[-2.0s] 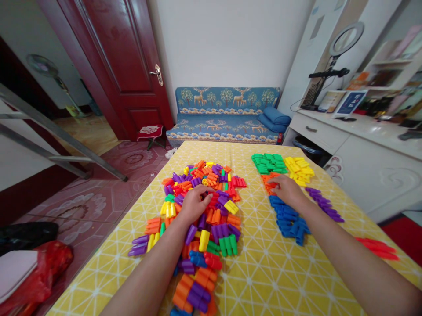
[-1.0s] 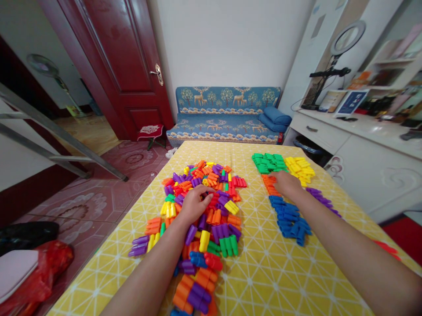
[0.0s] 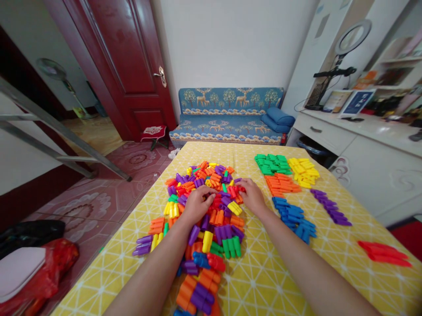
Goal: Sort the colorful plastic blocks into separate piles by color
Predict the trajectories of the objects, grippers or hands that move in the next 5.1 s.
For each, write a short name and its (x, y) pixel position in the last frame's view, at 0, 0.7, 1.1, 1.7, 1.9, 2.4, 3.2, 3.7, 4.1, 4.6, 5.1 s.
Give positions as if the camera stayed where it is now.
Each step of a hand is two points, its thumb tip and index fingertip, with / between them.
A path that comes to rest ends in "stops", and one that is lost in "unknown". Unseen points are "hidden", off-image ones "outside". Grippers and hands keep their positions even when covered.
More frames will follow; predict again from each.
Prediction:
orange three-tube block: hidden hidden hidden (220, 199) (223, 196) (223, 201) (297, 196) (292, 197) stops
red three-tube block: (240, 185) (240, 201) hidden hidden hidden hidden (242, 202) stops
left hand: (214, 195)/(219, 194) (211, 203)/(221, 192) (209, 194)/(217, 190) (213, 189)/(219, 193) (221, 198)/(221, 195) (224, 205)/(220, 204) (216, 193)/(223, 197) (215, 192)/(223, 198) (214, 191)/(218, 197) stops
right hand: (242, 192)/(234, 185) (237, 205)/(233, 191) (230, 214)/(220, 202) (224, 202)/(220, 199) (229, 197)/(226, 192) (222, 205)/(220, 195) (297, 201)/(295, 193) (294, 198)/(292, 195) (272, 198)/(269, 194) (249, 209)/(236, 197) (241, 229)/(229, 220)

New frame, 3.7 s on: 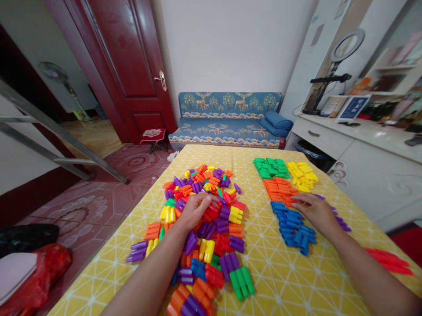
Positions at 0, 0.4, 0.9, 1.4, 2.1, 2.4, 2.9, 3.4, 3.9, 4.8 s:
orange three-tube block: (235, 229) (235, 229) (235, 229) (235, 230) (271, 195) (283, 194) (282, 195) stops
yellow three-tube block: (235, 215) (235, 215) (235, 215) (235, 215) (235, 215) (235, 215) (235, 215) (229, 207) (227, 209) (262, 185)
purple three-tube block: (225, 212) (225, 212) (225, 212) (225, 212) (225, 212) (225, 212) (225, 212) (225, 212) (216, 204) (210, 196)
left hand: (212, 196)/(220, 202) (212, 195)/(216, 201) (211, 195)/(214, 199) (212, 196)/(214, 199) (212, 196)/(214, 200) (212, 196)/(214, 199) (212, 196)/(214, 200) (212, 196)/(214, 199) (222, 209)/(222, 200) (215, 199)/(218, 197)
right hand: (293, 202)/(290, 199) (270, 202)/(267, 199) (247, 214)/(234, 201) (238, 234)/(227, 225) (268, 202)/(267, 194) (281, 198)/(280, 192) (281, 197)/(279, 195) (234, 217)/(226, 197) (226, 211)/(223, 202) (264, 187)/(266, 183)

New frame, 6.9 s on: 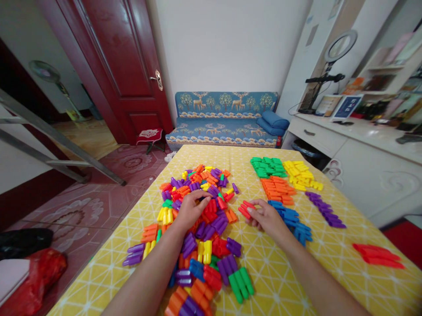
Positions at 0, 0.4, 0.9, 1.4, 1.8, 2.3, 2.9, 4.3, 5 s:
red three-tube block: (247, 210) (243, 233) (241, 236) (279, 272) (386, 284) (389, 274) (367, 260) (372, 272) (372, 272)
left hand: (210, 198)/(213, 198) (210, 198)/(213, 198) (210, 198)/(213, 198) (211, 198)/(213, 198) (210, 198)/(212, 197) (211, 198)/(212, 197) (211, 198)/(211, 198) (177, 227)/(180, 215) (211, 300)/(219, 244)
right hand: (246, 208)/(247, 207) (251, 226)/(238, 221) (248, 241)/(238, 233) (289, 287)/(264, 260) (376, 289)/(378, 274) (385, 278)/(398, 269) (351, 256)/(346, 235) (227, 247)/(224, 240) (222, 262)/(220, 231)

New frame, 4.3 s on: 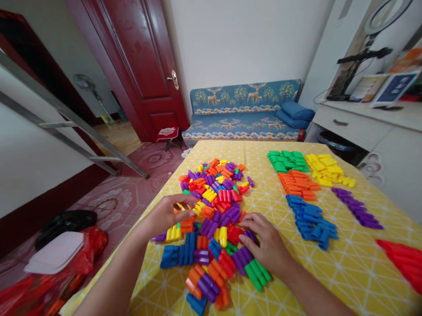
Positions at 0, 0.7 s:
left hand: (195, 212)/(198, 203) (226, 279)/(234, 231)
right hand: (242, 235)/(238, 228) (236, 247)/(234, 220)

